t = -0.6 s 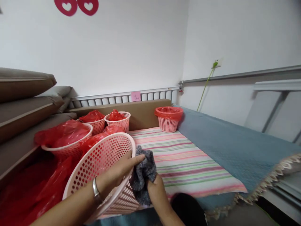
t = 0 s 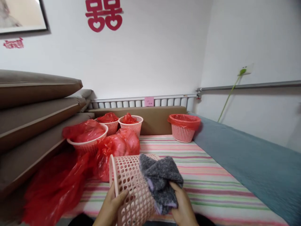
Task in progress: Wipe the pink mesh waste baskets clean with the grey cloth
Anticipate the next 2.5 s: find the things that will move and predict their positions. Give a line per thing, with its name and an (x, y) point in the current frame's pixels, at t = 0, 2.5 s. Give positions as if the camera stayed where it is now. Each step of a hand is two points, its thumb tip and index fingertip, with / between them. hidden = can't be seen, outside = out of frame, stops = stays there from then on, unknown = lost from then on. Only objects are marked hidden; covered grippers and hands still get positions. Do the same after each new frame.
grey cloth with purple trim: (161, 180) (166, 176)
right hand: (168, 180)/(166, 177) (169, 172)/(176, 160)

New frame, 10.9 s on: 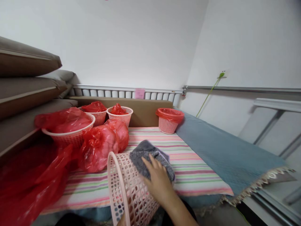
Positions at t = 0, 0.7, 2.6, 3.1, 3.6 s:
empty pink mesh waste basket: hidden (134, 184) hidden (138, 185) (139, 189)
grey cloth with purple trim: (150, 159) (151, 161) (162, 173) (166, 177) (169, 183)
right hand: (150, 167)/(151, 151) (148, 159)/(151, 153) (161, 167)/(157, 157) (166, 167)/(165, 160) (168, 171)/(166, 164)

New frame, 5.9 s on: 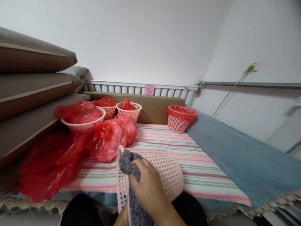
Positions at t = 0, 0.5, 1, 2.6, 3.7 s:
empty pink mesh waste basket: hidden hidden (145, 181) (151, 184) (144, 176)
grey cloth with purple trim: (134, 185) (136, 187) (179, 182) (126, 185) (152, 185)
right hand: (137, 171)/(134, 162) (140, 175)/(134, 165) (181, 163)/(179, 157) (130, 174)/(126, 164) (155, 169)/(153, 159)

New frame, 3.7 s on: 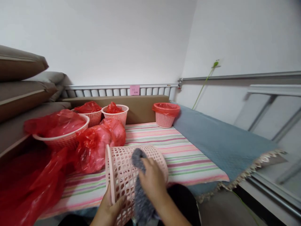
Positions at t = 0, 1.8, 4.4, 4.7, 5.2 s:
grey cloth with purple trim: (142, 186) (163, 171) (168, 177) (146, 183) (120, 185)
left hand: (126, 187)/(120, 171) (134, 210)/(134, 184) (130, 203)/(122, 176) (127, 196)/(123, 175) unknown
right hand: (143, 169)/(141, 159) (164, 154)/(163, 151) (170, 160)/(169, 153) (144, 161)/(147, 149) (124, 183)/(116, 171)

